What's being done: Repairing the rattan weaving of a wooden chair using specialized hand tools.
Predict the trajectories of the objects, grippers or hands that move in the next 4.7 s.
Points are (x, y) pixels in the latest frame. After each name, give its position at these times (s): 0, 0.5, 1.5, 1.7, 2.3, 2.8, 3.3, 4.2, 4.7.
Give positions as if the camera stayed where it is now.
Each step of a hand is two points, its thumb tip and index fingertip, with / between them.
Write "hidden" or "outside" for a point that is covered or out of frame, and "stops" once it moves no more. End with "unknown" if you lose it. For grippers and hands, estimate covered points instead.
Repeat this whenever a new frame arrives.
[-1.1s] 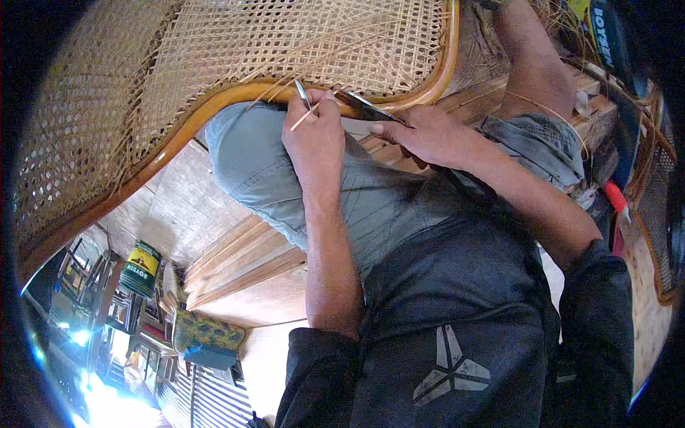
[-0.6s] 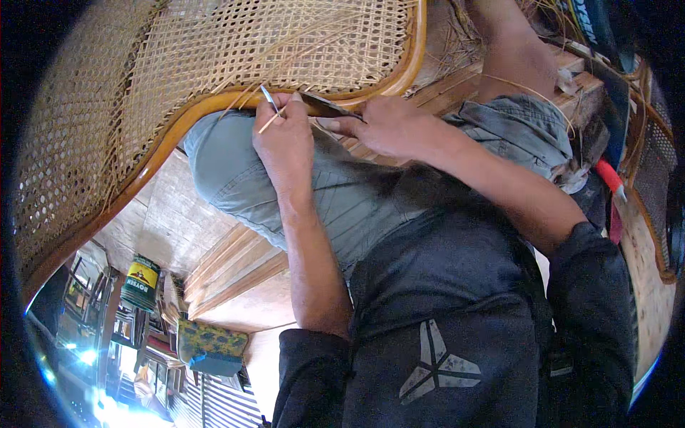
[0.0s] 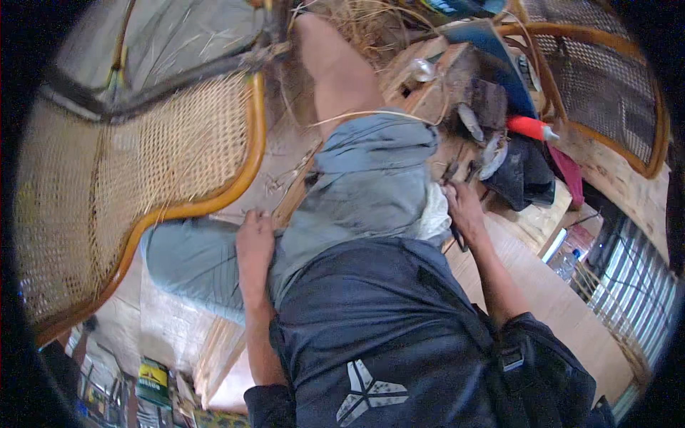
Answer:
metal awl: (219, 208) (249, 208) (254, 207) (251, 209) (243, 212) (200, 235) (201, 231) (203, 228) (180, 286)
glue-tipped stick: hidden hidden hidden (437, 66) (273, 114) (196, 215) (200, 209) (206, 204) (172, 253)
short rattan piece: (211, 218) (230, 215) (229, 214) (229, 215) hidden hidden hidden hidden hidden
left hand: (264, 216)/(259, 208) (260, 208)/(258, 213) (264, 208)/(262, 212) (262, 208)/(263, 212) (251, 199)/(261, 194) (205, 222)/(217, 222) (210, 213)/(220, 216) (214, 210)/(222, 214) (185, 262)/(191, 263)
right hand: (447, 183)/(453, 177) (436, 73)/(447, 73) (436, 60)/(440, 64) (449, 67)/(451, 67) (307, 125)/(299, 116) (211, 191)/(206, 185) (211, 197)/(201, 189) (205, 188)/(191, 174) (209, 189)/(201, 185)

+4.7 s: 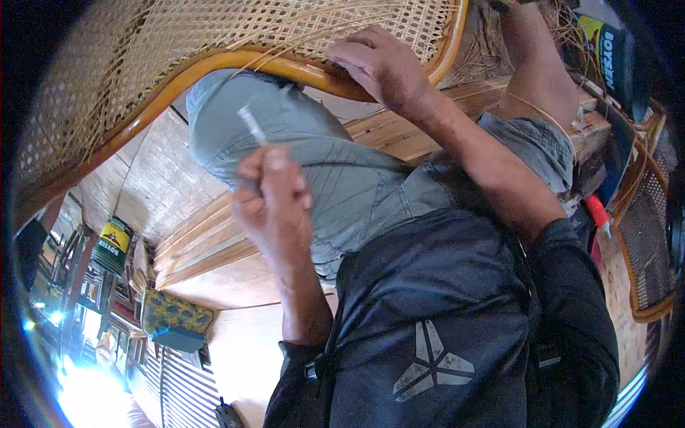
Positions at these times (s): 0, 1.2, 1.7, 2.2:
metal awl: (246, 184) (177, 196) (171, 190) (350, 144)
glue-tipped stick: (255, 127) (167, 164) (165, 160) (375, 109)
left hand: (275, 151)/(280, 155) (182, 175)/(197, 167) (177, 170)/(192, 161) (376, 133)/(372, 108)
right hand: (343, 66)/(335, 55) (356, 40)/(358, 39) (364, 48)/(355, 42) (411, 138)/(391, 126)

